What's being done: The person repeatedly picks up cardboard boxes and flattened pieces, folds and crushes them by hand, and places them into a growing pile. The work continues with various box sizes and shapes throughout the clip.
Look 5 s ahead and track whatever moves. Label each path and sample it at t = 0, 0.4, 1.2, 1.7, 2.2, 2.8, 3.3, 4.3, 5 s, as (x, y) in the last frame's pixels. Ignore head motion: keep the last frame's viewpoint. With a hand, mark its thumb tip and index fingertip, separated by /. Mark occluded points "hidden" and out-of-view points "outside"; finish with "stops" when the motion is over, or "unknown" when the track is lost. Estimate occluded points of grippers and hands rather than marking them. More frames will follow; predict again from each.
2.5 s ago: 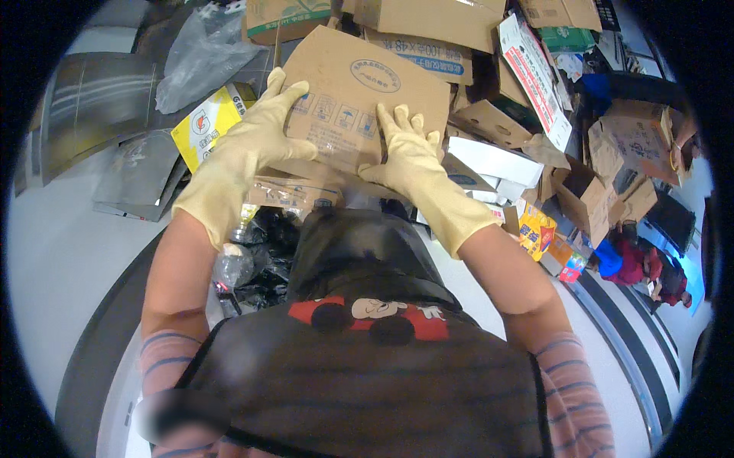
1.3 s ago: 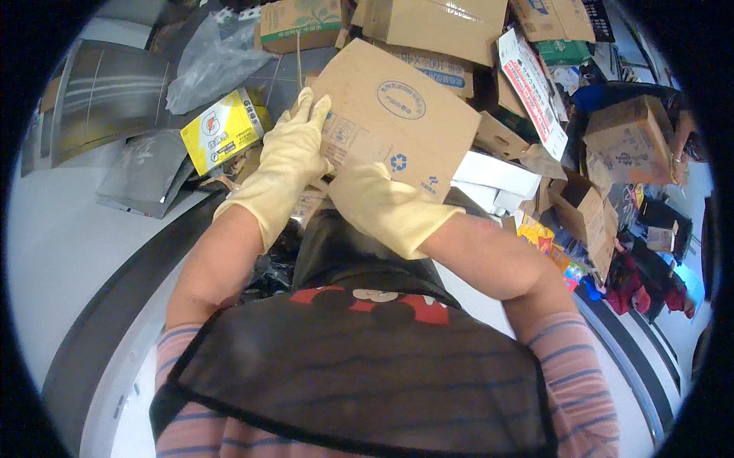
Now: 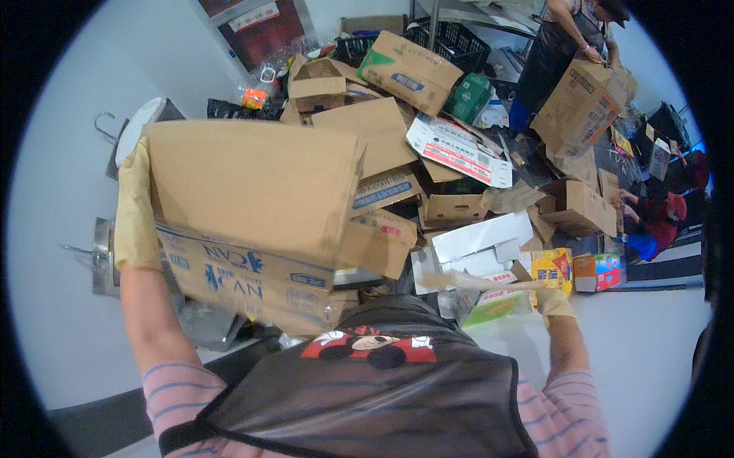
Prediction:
brown cardboard box with blue print: (252, 218) (264, 216) (332, 199) (393, 210) (311, 212) (323, 213) (507, 141) (616, 197) (616, 197)
strip of packing tape: (487, 282) hidden hidden hidden hidden hidden hidden (410, 161) hidden
left hand: (149, 135)/(156, 142) (89, 156)/(137, 166) (312, 262)/(329, 243) (297, 263)/(292, 261) (302, 294)/(295, 280) (231, 296)/(230, 292) (353, 140)/(347, 130) (364, 146)/(363, 151) (264, 378)/(260, 385)
right hand: (522, 293)/(525, 292) (427, 223)/(429, 177) (414, 89)/(388, 79) (467, 152)/(460, 137) (394, 233)/(390, 225) (432, 173)/(418, 169) (599, 188)/(596, 190) (482, 154)/(451, 158) (407, 268)/(416, 269)

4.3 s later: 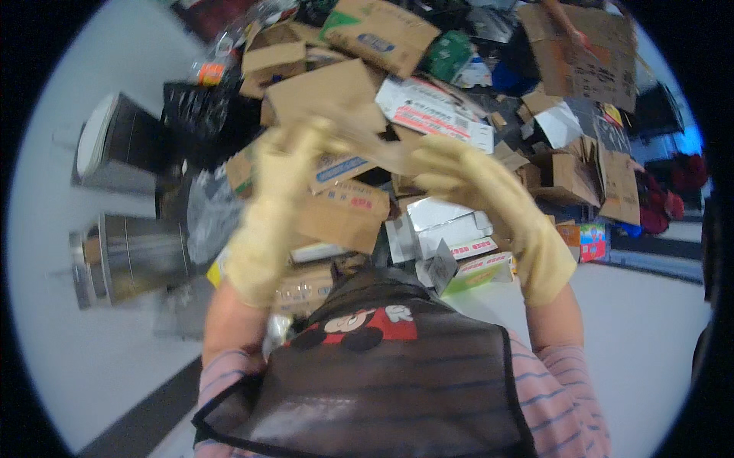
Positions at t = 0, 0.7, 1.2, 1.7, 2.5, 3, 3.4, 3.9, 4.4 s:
brown cardboard box with blue print: (325, 97) (325, 97) (325, 97) (325, 97) (325, 97) (333, 128) (294, 133) (289, 212) (317, 251)
brown cardboard box with blue print: (341, 169) (341, 169) (341, 169) (341, 169) (341, 169) (341, 169) (293, 217) (248, 208) (248, 208)
left hand: (324, 128)/(324, 133) (244, 360)/(242, 366) (305, 382)/(305, 386) (276, 142)/(279, 146) (304, 156)/(318, 156) (287, 161)/(308, 159) (255, 168)/(275, 158) (319, 261)/(306, 247) (337, 328)/(334, 337)
right hand: (468, 151)/(429, 145) (380, 241)/(390, 239) (324, 137)/(326, 151) (333, 151)/(343, 129) (303, 175)/(310, 155) (328, 165)/(342, 139) (289, 183)/(308, 135) (334, 237)/(341, 217) (354, 252)/(357, 247)

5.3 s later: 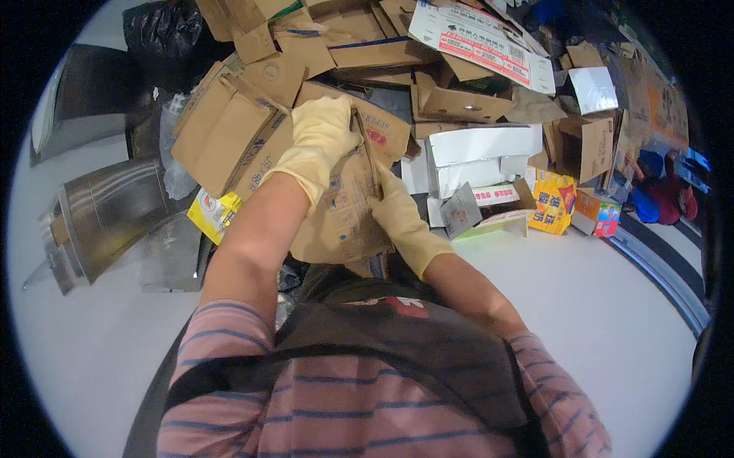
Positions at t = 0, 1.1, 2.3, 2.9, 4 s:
brown cardboard box with blue print: (341, 200) (279, 171) (333, 224) (308, 180) (354, 197)
left hand: (353, 136)/(344, 114) (275, 255)/(273, 255) outside/(334, 437) (324, 314)/(300, 293) unknown
right hand: (368, 195)/(377, 161) (344, 125)/(339, 113) (401, 242)/(403, 210) (575, 209)/(568, 175) (556, 374)/(601, 332)

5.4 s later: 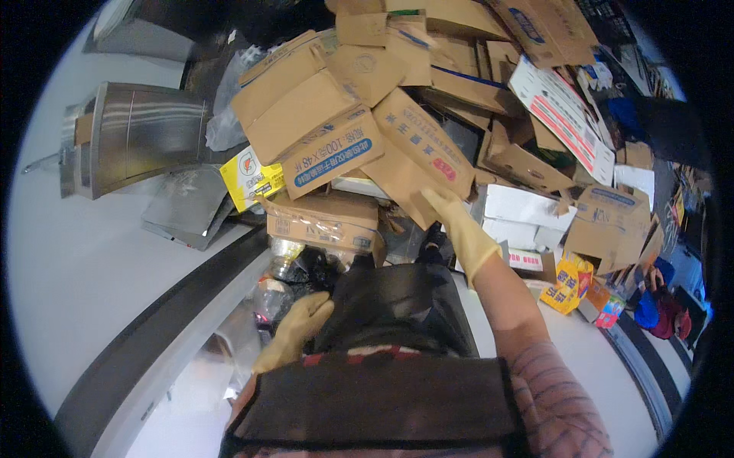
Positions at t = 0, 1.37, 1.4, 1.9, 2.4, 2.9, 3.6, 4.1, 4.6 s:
brown cardboard box with blue print: (304, 117) (414, 169) (414, 170) (425, 175) (361, 221) (342, 207) (388, 185) (400, 163) (441, 85)
left hand: (330, 308)/(335, 309) (417, 180)/(407, 161) (423, 181)/(410, 161) (411, 223)/(399, 165) (364, 271)/(353, 263) (352, 249)/(342, 251) (381, 223)/(367, 229) (396, 272)/(394, 257) (491, 207)/(496, 197)
right hand: (421, 189)/(422, 186) (469, 272)/(473, 248) (468, 267)/(471, 242) (434, 235)/(454, 183) (391, 275)/(401, 233) (367, 235)/(370, 223) (409, 225)/(411, 215) (469, 208)/(468, 200) (521, 210)/(528, 211)

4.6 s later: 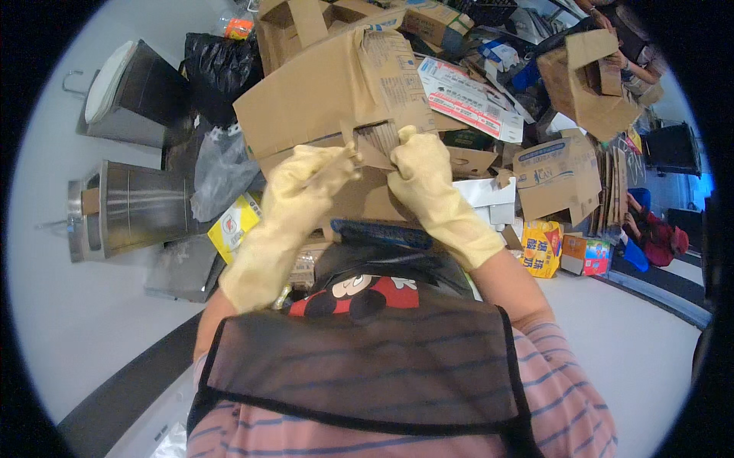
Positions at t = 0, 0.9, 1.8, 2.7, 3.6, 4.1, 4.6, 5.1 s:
brown cardboard box with blue print: (338, 120) (448, 169) (415, 169) (391, 191) (367, 149) (397, 72) (571, 183) (511, 173)
strip of packing tape: (367, 147) (233, 219) hidden hidden hidden hidden hidden hidden
left hand: (343, 165)/(348, 161) (153, 272)/(157, 270) (356, 83)/(374, 64) (355, 153)/(331, 155) (248, 139)/(248, 130) (179, 22)/outside (344, 165)/(356, 143) (332, 238)/(328, 225)
right hand: (394, 170)/(400, 169) (544, 152)/(541, 150) (453, 243)/(431, 242) (482, 266)/(490, 265) (524, 230)/(508, 174) (548, 185)/(549, 175) (600, 241)/(599, 236) (579, 224)/(570, 224)

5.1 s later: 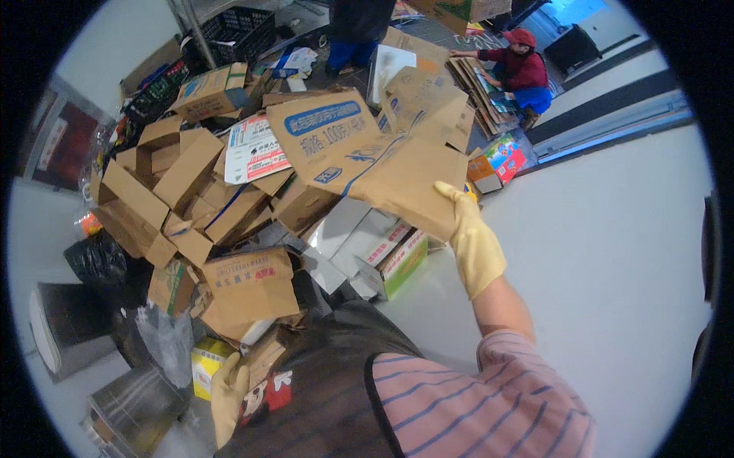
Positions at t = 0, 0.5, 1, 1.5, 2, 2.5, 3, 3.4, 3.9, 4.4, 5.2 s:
brown cardboard box with blue print: (373, 160) (450, 78) (429, 109) stops
taped narrow brown cardboard box: (266, 355) (266, 355) (266, 355) (266, 355) (270, 366) (258, 363) (264, 337) (186, 336) (225, 269) (242, 317) (244, 311)
left hand: (245, 370)/(239, 359) (242, 362)/(235, 350) (268, 392)/(265, 385) (306, 422)/(309, 421) (230, 391)/(241, 390) (227, 392)/(233, 388) (223, 341)/(220, 348) (191, 373)/(166, 360) (270, 326)/(261, 313) (213, 273)/(199, 249) (219, 270)/(210, 252)
right hand: (438, 182)/(435, 183) (489, 120)/(482, 125) (418, 230)/(417, 227) (300, 312)/(315, 307) (283, 342)/(285, 329) (259, 331)/(261, 325) (291, 300)/(295, 300) (266, 322)/(264, 312) (249, 280)/(257, 260) (253, 309)/(259, 292) (240, 297)/(227, 282)

